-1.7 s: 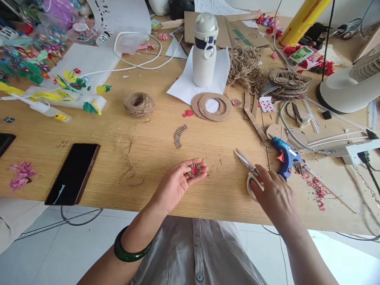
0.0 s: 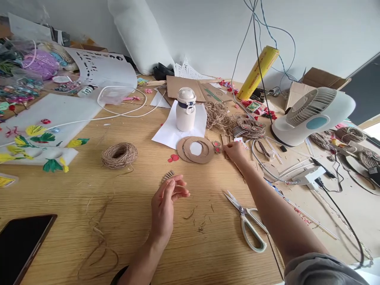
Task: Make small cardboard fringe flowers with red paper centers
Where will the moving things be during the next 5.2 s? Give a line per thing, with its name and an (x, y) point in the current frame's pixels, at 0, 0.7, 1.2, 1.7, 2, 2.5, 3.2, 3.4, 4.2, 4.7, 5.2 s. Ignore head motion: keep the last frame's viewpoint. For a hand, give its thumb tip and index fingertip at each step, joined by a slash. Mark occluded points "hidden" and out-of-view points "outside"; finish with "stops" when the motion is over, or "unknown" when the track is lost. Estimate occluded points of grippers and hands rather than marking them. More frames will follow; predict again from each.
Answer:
white-handled scissors: (245, 214) (245, 214) (245, 214) (245, 214) (245, 214) (243, 213) (189, 194) (175, 188) (163, 186) (184, 189) (219, 187)
small cardboard trimmings: (201, 218) (201, 218) (201, 218) (201, 218) (209, 211) (215, 221) (215, 221) hidden hidden hidden hidden
left hand: (173, 180)/(181, 177) (142, 173)/(152, 169) (132, 174)/(142, 167) (152, 174)/(157, 169) (158, 177)/(164, 172) (164, 179)/(170, 176) (195, 194)/(196, 181) (176, 186)/(179, 176) (168, 184)/(170, 174) (189, 192)/(190, 180) (184, 190)/(180, 174)
right hand: (224, 147)/(225, 149) (222, 152)/(218, 150) (182, 181)/(174, 179) (183, 235)/(175, 209) (177, 258)/(174, 217) (253, 228)/(248, 212) (195, 209)/(193, 197) (196, 211)/(191, 194) (236, 239)/(233, 214) (240, 219)/(232, 212) (220, 202)/(219, 186)

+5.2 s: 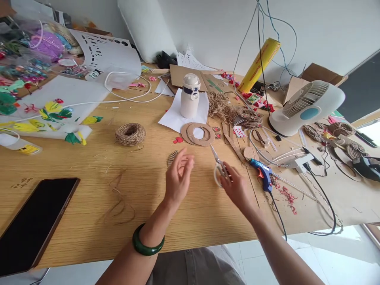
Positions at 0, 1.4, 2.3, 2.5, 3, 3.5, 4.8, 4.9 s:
white-handled scissors: (220, 165) (232, 165) stops
fringed cardboard strip: (171, 158) (202, 159) (208, 158) (207, 160) stops
left hand: (191, 159)/(187, 149) (192, 154)/(197, 163) (198, 156)/(199, 156) (202, 160)/(203, 160) (203, 161)/(205, 161) (205, 163)/(206, 166) stops
right hand: (220, 176)/(220, 164) (202, 164)/(201, 156) (211, 159)/(210, 161) (209, 162)/(209, 161) (207, 164)/(208, 167) stops

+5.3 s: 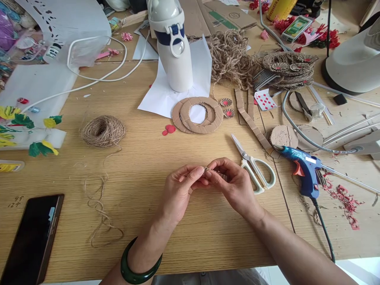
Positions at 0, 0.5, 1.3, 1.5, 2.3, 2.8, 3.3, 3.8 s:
left hand: (204, 168)/(206, 173) (204, 174)/(205, 180) (204, 170)/(204, 174) (204, 171)/(203, 175) (206, 173)/(206, 181) (205, 171)/(206, 175) (209, 175)/(208, 170) (201, 168)/(205, 166)
right hand: (204, 171)/(208, 172) (205, 179)/(203, 173) (205, 174)/(207, 174) (204, 174)/(206, 174) (206, 176)/(207, 174) (207, 173)/(206, 172) (208, 171)/(210, 170) (205, 168)/(208, 170)

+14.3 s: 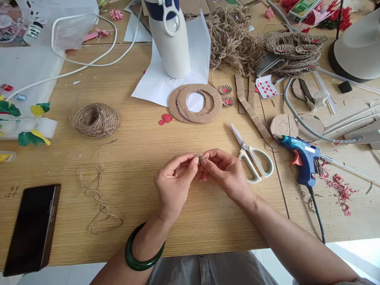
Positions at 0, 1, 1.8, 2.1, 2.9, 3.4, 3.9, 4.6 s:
left hand: (198, 159)/(197, 155) (200, 160)/(201, 158) (198, 159)/(197, 155) (198, 160)/(198, 155) (199, 160)/(199, 156) (200, 162)/(203, 156) (199, 163)/(205, 156) (195, 154)/(197, 150)

